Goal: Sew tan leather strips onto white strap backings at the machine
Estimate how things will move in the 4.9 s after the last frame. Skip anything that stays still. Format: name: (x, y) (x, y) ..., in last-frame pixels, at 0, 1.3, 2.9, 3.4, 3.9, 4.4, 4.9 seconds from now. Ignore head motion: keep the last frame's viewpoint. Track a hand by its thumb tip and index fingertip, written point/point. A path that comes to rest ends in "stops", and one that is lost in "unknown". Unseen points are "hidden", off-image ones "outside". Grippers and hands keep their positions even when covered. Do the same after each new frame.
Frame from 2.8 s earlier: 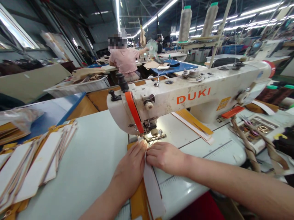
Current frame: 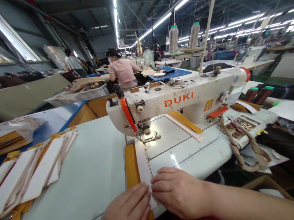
tan leather strap piece with white backing: (138, 170) (143, 179) (138, 173) (137, 171) (135, 155) (133, 147) (132, 146)
left hand: (141, 200)/(152, 191) (144, 175)/(147, 162) unknown
right hand: (159, 205)/(155, 201) (160, 204)/(157, 201) (161, 203)/(160, 203) (160, 202)/(162, 201) (151, 170)/(155, 172) (145, 152)/(147, 152) (146, 151)/(149, 152)

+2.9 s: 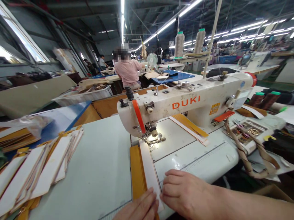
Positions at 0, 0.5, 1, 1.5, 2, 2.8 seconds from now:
tan leather strap piece with white backing: (144, 174) (143, 172) (141, 155) (139, 147) (138, 146) (120, 179)
right hand: (168, 206)/(166, 206) (167, 205)/(168, 204) (157, 171)/(160, 174) (150, 153)/(152, 153) (152, 152)/(153, 154) (155, 151)/(157, 155)

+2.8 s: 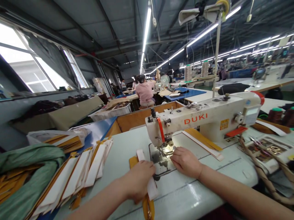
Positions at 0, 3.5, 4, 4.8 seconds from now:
tan leather strap piece with white backing: (145, 178) (150, 166) (150, 166) (159, 179)
white backing strip: hidden (199, 140) (186, 193) (155, 190)
right hand: (172, 159)/(173, 163) (212, 140)/(216, 143) (218, 195)/(221, 210) outside/(155, 195)

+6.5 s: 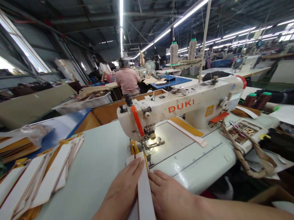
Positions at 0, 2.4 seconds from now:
tan leather strap piece with white backing: (138, 186) (136, 164)
white backing strip: (145, 193) (143, 178)
right hand: (146, 209)/(143, 194) (146, 190)/(138, 186)

